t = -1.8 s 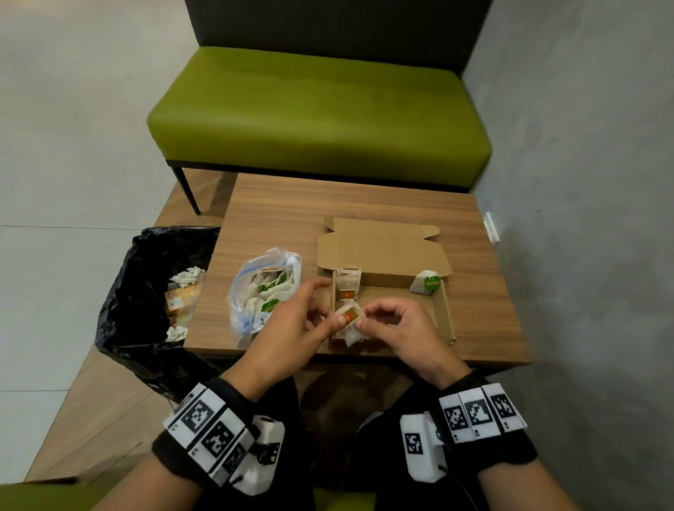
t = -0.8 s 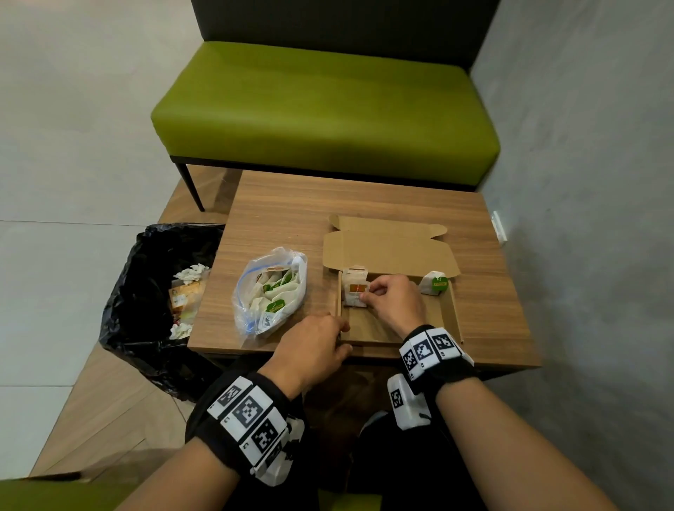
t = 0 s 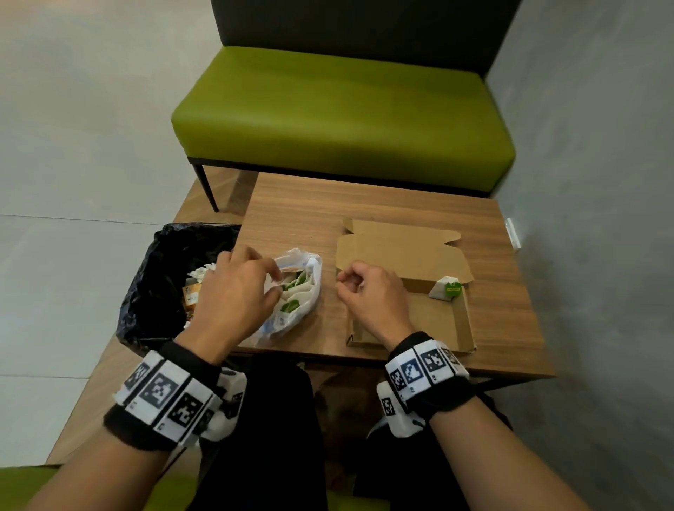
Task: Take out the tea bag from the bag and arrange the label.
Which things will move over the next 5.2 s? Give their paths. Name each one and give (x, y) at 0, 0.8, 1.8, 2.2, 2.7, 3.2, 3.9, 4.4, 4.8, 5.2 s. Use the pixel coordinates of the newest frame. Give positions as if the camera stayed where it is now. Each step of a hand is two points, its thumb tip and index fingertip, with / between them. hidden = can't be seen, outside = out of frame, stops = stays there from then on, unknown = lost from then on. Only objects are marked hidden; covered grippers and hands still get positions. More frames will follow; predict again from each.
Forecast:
tea bag with green label: hidden (282, 303) (378, 311) (451, 289) (446, 294) (448, 292) (446, 292) (439, 291) stops
tea bag with green label: hidden hidden (286, 305) (286, 305) (286, 305) (286, 305) (286, 305) (286, 305) (287, 307) (317, 280)
left hand: (282, 287)/(278, 276) (276, 311)/(271, 287) (367, 307)/(371, 310) (405, 353)/(406, 332) (405, 359)/(406, 341) (405, 356)/(408, 339) (372, 324)/(377, 317) (276, 314)/(275, 293) (276, 313)/(271, 291) (280, 307)/(269, 274)
right hand: (336, 282)/(337, 285) (291, 295)/(290, 284) (381, 301)/(380, 292) (455, 291)/(455, 283) (449, 296)/(448, 289) (454, 283)/(455, 279) (455, 284)/(455, 280) (298, 300)/(299, 288) (282, 309)/(285, 299) (320, 280)/(321, 278)

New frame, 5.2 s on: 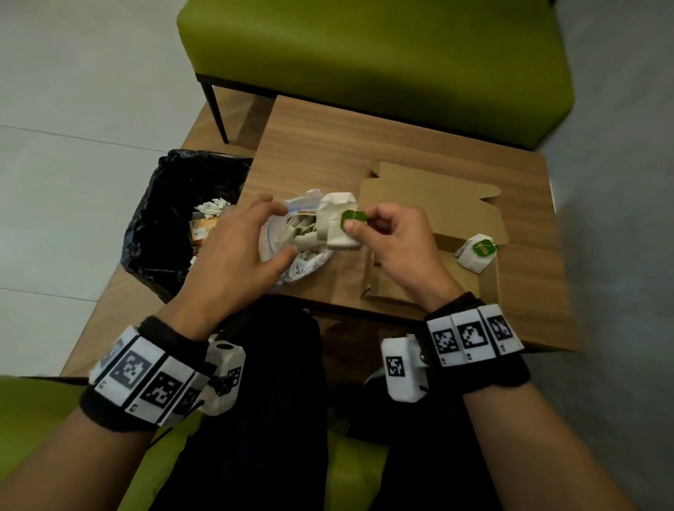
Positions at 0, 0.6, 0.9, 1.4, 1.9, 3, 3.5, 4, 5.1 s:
tea bag with green label: (342, 224) (418, 269) (482, 255) (470, 264) (475, 259) hidden (482, 248) stops
white tea bag: (334, 208) (402, 246) (397, 262) (410, 273) (411, 273) (474, 257) (476, 274) (477, 265) (479, 262)
left hand: (298, 250)/(288, 212) (400, 257)/(398, 262) (395, 264)/(395, 269) (408, 275)/(401, 285) (409, 275)/(404, 285) (426, 296)/(422, 276) (421, 307)/(421, 292) (419, 307)/(420, 294) (297, 251)/(288, 230)
right hand: (346, 224)/(347, 223) (419, 262)/(424, 257) (491, 254)/(502, 248) (474, 263)/(478, 259) (483, 256)/(494, 253) (474, 254)/(473, 248) (480, 265)/(479, 261) (478, 274)/(492, 248) (325, 232)/(326, 216)

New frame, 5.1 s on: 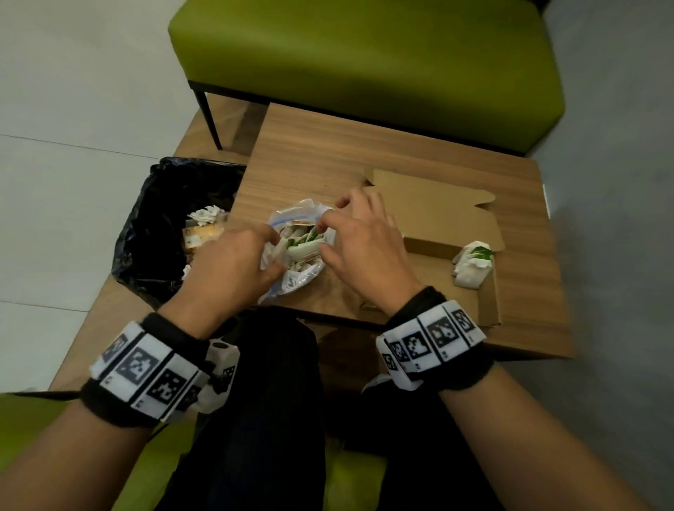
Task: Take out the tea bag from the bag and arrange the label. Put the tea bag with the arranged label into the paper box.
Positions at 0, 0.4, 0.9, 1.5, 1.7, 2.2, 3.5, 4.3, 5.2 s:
tea bag with green label: (304, 249) (299, 252) (313, 235) (367, 244) (370, 240) (384, 228) (359, 282) (366, 313) (367, 305)
tea bag with orange label: hidden hidden hidden (349, 253) (332, 241) (297, 222) (299, 238) stops
tea bag with green label: hidden hidden hidden (343, 235) (338, 227) (298, 209) (278, 249) stops
left hand: (288, 263)/(279, 241) (285, 268)/(277, 238) (283, 248)/(275, 224) (347, 245)/(346, 238) (329, 234)/(329, 228) (291, 214)/(291, 209) (356, 276)/(357, 277) (362, 298)/(357, 310) (362, 284)/(364, 312)
right hand: (317, 243)/(317, 227) (318, 255)/(315, 249) (321, 244)/(323, 236) (363, 260)/(362, 244) (364, 253)/(364, 240) (391, 232)/(390, 232) (411, 366)/(397, 369) (423, 409)/(408, 422) (390, 398)/(377, 372)

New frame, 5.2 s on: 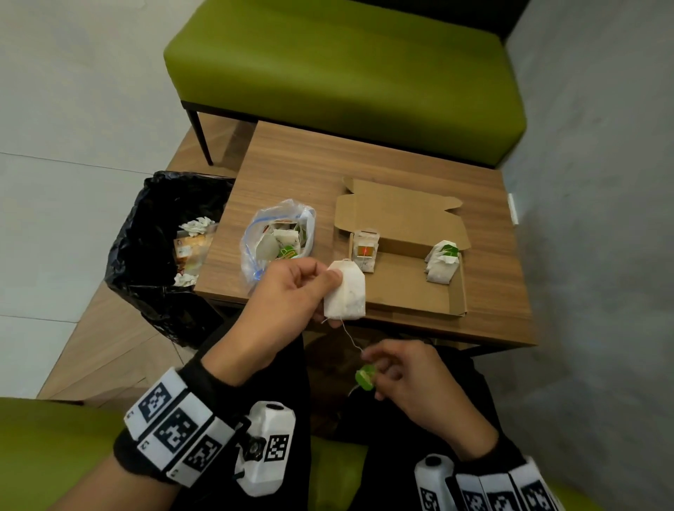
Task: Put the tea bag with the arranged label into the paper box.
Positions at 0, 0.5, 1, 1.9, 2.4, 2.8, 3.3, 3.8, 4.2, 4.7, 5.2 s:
tea bag with green label: (345, 291) (363, 321) (359, 321) (373, 298) (459, 256) (443, 275) stops
tea bag with orange label: (286, 238) (286, 238) (286, 238) (286, 238) (286, 238) (286, 238) (286, 238) (286, 238) (286, 238) (286, 238) (299, 212)
left hand: (339, 270)/(340, 293) (365, 297)/(359, 325) (358, 299)/(352, 328) (373, 305)/(375, 298) (392, 320)/(391, 280) (386, 320)/(383, 290) (387, 321)/(383, 294) (387, 323)/(384, 295) (369, 287)/(373, 262) (275, 250)/(268, 233) (272, 253)/(264, 236)
right hand: (368, 376)/(357, 354) (381, 285)/(376, 276) (380, 279)/(382, 258) (379, 302)/(377, 291) (455, 266)/(455, 264) (447, 278)/(451, 283) (455, 270)/(461, 263) (441, 288)/(437, 283) (414, 284)/(413, 283) (294, 233)/(299, 215) (303, 214)/(308, 217)

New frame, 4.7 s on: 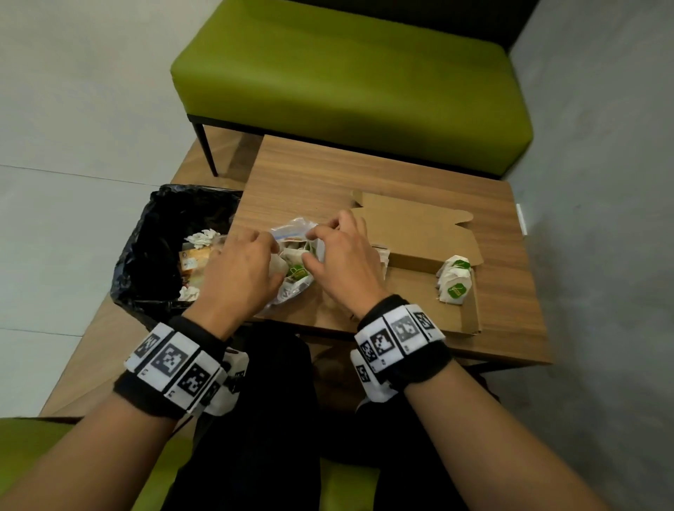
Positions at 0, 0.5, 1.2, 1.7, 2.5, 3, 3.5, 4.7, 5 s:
tea bag with orange label: (295, 255) (307, 231) (334, 235) (361, 256) (345, 271) (356, 263) (379, 300) (380, 285) (389, 283)
left hand: (283, 269)/(275, 251) (279, 272)/(272, 254) (329, 234)/(335, 231) (356, 255)/(359, 252) (332, 264)/(331, 272) (350, 256)/(359, 269) (375, 294)/(372, 290) (368, 281)/(376, 268) (375, 286)/(374, 264)
right hand: (302, 252)/(307, 233) (311, 233)/(316, 236) (337, 261)/(336, 234) (350, 297)/(347, 291) (409, 290)/(389, 278) (372, 330)/(370, 324) (382, 306)/(391, 279) (385, 282)/(390, 275) (388, 287)/(392, 287)

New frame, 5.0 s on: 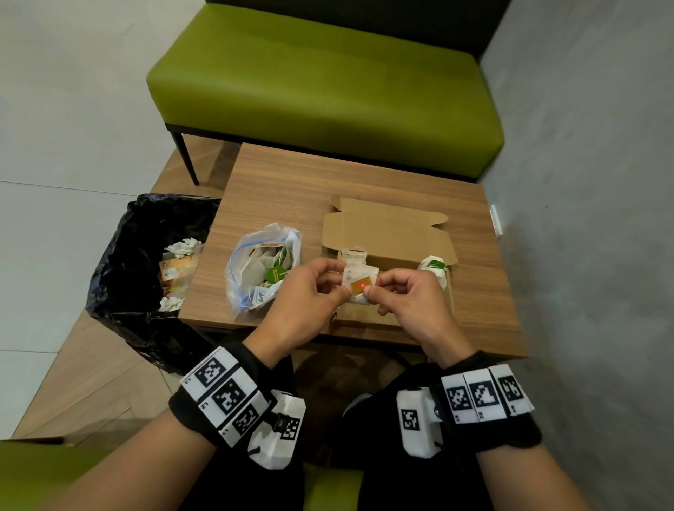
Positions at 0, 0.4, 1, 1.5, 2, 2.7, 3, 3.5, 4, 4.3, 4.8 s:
tea bag with green label: (253, 272) (253, 272) (253, 272) (253, 272) (248, 274) (346, 295) (376, 321) (370, 273) (349, 282) (360, 341) (338, 281)
left hand: (350, 288)/(350, 266) (350, 326)/(349, 307) (349, 327)/(348, 308) (339, 316)/(338, 309) (311, 356)/(292, 359) (331, 266)/(338, 254) (366, 313)/(387, 311) (368, 282)/(370, 282) (351, 289)/(354, 263) (357, 343)/(361, 321) (333, 278)/(331, 290)
right hand: (363, 288)/(367, 288) (358, 290)/(363, 290) (356, 284)/(363, 280) (341, 253)/(340, 252) (246, 267)/(240, 267) (354, 297)/(347, 288) (387, 313)/(377, 297) (351, 323)/(346, 297) (385, 301)/(381, 299) (417, 242)/(412, 234) (351, 344)/(358, 351)

